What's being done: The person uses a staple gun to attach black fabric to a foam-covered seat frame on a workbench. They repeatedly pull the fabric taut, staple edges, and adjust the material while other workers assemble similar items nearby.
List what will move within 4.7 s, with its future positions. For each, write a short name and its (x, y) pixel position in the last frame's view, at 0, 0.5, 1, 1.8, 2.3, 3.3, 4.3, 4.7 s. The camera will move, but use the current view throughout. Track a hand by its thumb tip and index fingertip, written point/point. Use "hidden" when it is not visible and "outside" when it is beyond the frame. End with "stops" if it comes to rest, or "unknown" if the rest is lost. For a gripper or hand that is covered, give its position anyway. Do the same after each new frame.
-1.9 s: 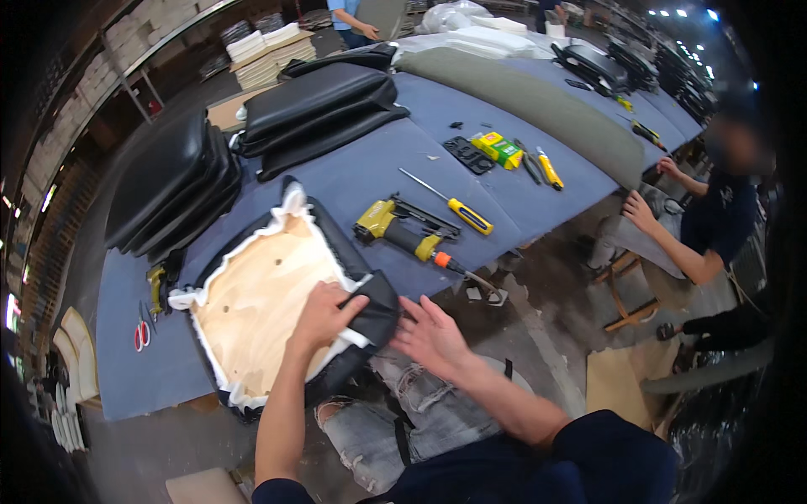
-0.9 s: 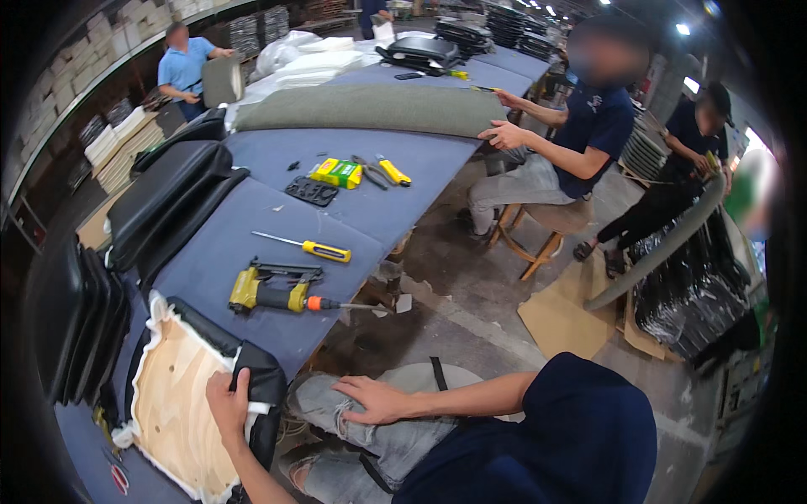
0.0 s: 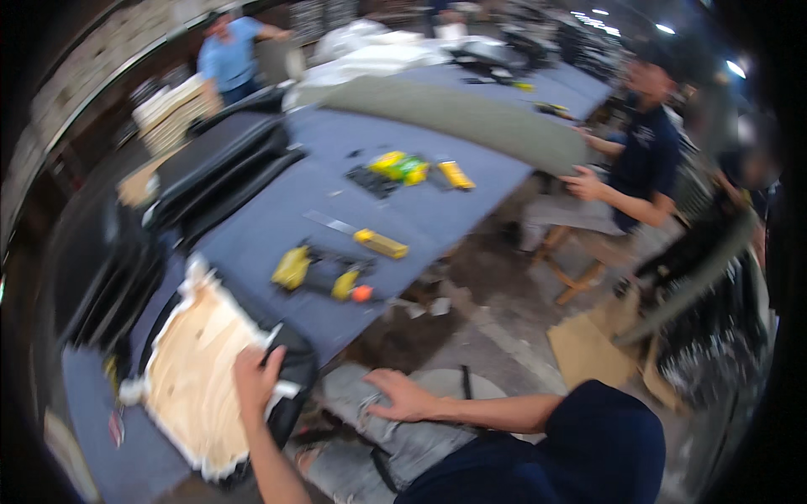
black upholstered seat with plywood base: (212, 375) (216, 373) (211, 372) (214, 371) (208, 380) (213, 372) (228, 384) (225, 384)
left hand: (281, 350)/(265, 370) (277, 351)/(261, 368) (276, 350)/(261, 367) (275, 350)/(258, 367) (286, 350)/(271, 369) (284, 348)/(269, 366) (333, 337)/(311, 360) (304, 357)/(291, 374)
right hand: (371, 409)/(366, 378) (369, 410)/(363, 378) (370, 410)/(365, 379) (369, 410)/(362, 378) (375, 408)/(368, 377) (373, 407)/(369, 377) (306, 374)/(294, 374) (295, 356)/(281, 351)

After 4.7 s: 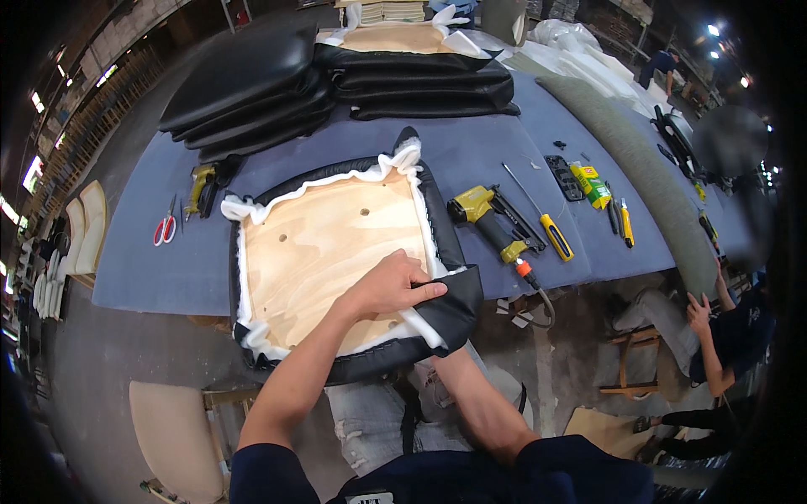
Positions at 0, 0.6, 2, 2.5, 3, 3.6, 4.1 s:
black upholstered seat with plywood base: (338, 262) (334, 254) (332, 255) (332, 243) (336, 251) (346, 244) (338, 255)
yellow pneumatic staple gun with orange connector: (492, 222) (492, 222) (491, 300) (478, 301) (487, 306) (500, 284) (502, 285)
left hand: (448, 290)/(416, 295) (449, 272)/(423, 277) (432, 271)/(398, 278) (368, 232)/(365, 230) (402, 319)/(384, 277) (371, 308)/(358, 290) (441, 320)/(410, 291)
right hand: (425, 281)/(411, 268) (496, 292)/(457, 286) (485, 323)/(475, 286) (465, 321)/(465, 284) (473, 322)/(474, 290) (493, 302)/(495, 279) (495, 303)/(495, 278)

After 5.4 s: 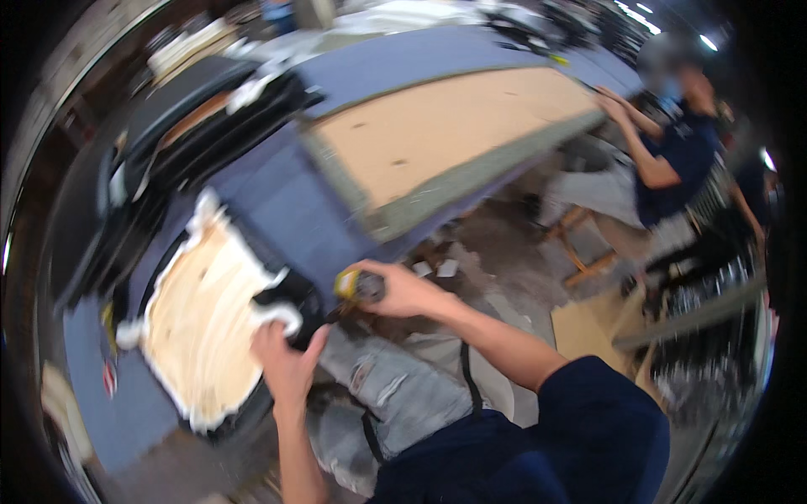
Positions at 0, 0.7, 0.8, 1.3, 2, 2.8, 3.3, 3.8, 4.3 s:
yellow pneumatic staple gun with orange connector: (359, 287) (397, 270) (396, 275) (498, 188) (459, 154) (514, 203) (509, 189) (510, 189) (502, 185)
left hand: (324, 330)/(289, 321) (334, 286)/(321, 277) (337, 287)/(320, 274) (333, 290)/(312, 285) (329, 294)/(311, 293) (420, 226)/(409, 221) (451, 211)/(425, 185) (449, 207)/(445, 199) (453, 220)/(447, 203)
right hand: (364, 304)/(353, 272) (393, 293)/(388, 282) (395, 294)/(389, 284) (477, 203)/(477, 194) (450, 164)/(451, 161) (501, 219)/(496, 206) (498, 207)/(494, 195) (497, 203)/(495, 193) (494, 199)/(492, 193)

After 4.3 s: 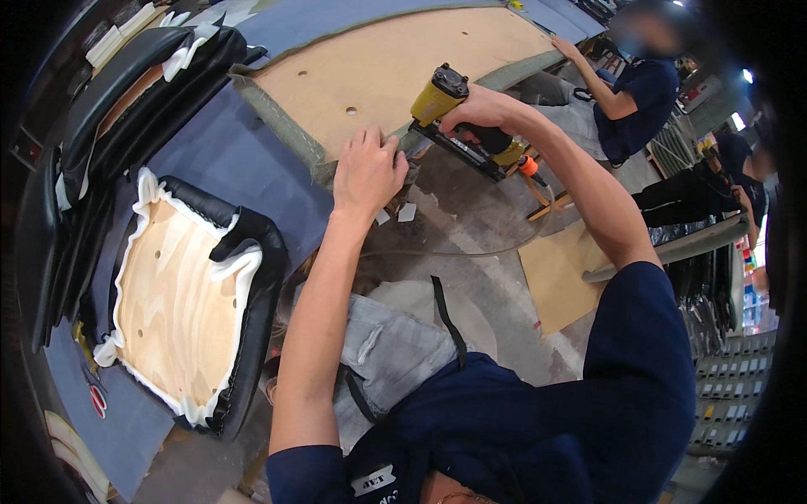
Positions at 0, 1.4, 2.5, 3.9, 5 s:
black upholstered seat with plywood base: (183, 302) (183, 302) (189, 313) (198, 320) (196, 325)
yellow pneumatic staple gun with orange connector: (454, 113) (485, 89) (404, 264) (310, 285) (316, 261)
left hand: (404, 155)/(396, 138) (460, 151)/(455, 135) (276, 270)/(254, 256) (267, 285)/(250, 301) (266, 271)/(249, 289)
right hand: (446, 128)/(443, 123) (479, 100)/(478, 97) (401, 283)/(381, 242) (316, 306)/(286, 275) (319, 288)/(295, 257)

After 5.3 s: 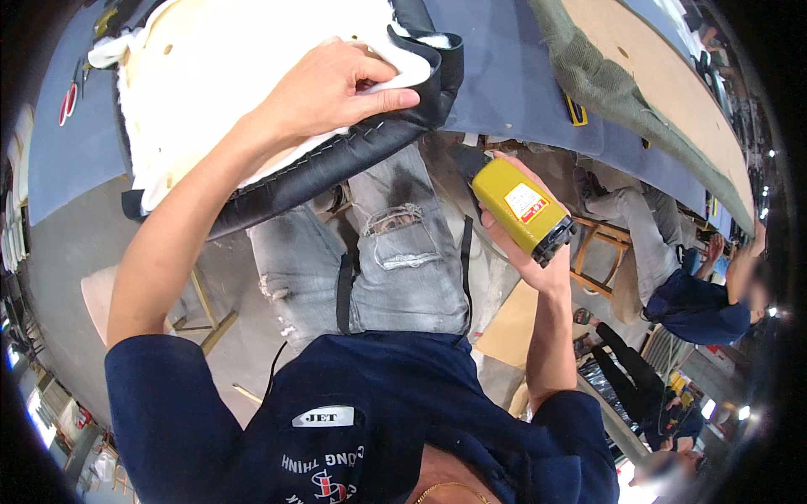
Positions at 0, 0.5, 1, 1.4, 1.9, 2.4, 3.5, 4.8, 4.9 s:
black upholstered seat with plywood base: (258, 78) (256, 97) (254, 59) (257, 55) (256, 39) stops
yellow pneumatic staple gun with orange connector: (520, 205) (482, 171) (504, 204) (538, 241) (560, 255) (543, 253) (568, 241) (592, 185) (576, 227)
left hand: (417, 107)/(366, 98) (414, 108)/(358, 108) (401, 99)/(344, 93) (414, 90)/(387, 80) (605, 144)/(562, 57) (616, 146)/(587, 67) (607, 135)/(597, 106) (582, 53)/(576, 37) (458, 18)/outside
right hand: (488, 219)/(496, 159) (453, 193)/(448, 131) (481, 226)/(493, 163) (514, 247)/(539, 202) (537, 259)/(563, 225) (521, 258)/(548, 227) (543, 245)/(573, 209) (573, 192)/(578, 179) (555, 228)/(568, 210)

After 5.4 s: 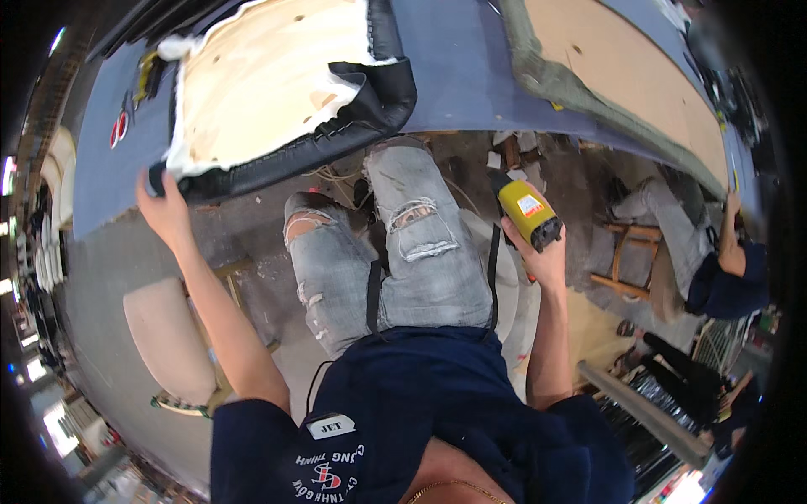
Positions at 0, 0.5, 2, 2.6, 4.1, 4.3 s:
black upholstered seat with plywood base: (277, 86) (277, 73) (282, 65) (287, 82) (289, 61) (274, 64)
yellow pneumatic staple gun with orange connector: (528, 212) (526, 214) (445, 151) (475, 185) (476, 50) (474, 60)
left hand: (171, 159)/(154, 159) (378, 115)/(339, 91) (364, 96)/(343, 91) (385, 114)/(350, 109) (328, 132)/(353, 129) (287, 141)/(313, 139)
right hand: (507, 223)/(522, 188) (502, 226)/(514, 183) (432, 174)/(429, 126) (446, 194)/(443, 141) (474, 43)/(475, 21) (567, 112)/(573, 99)

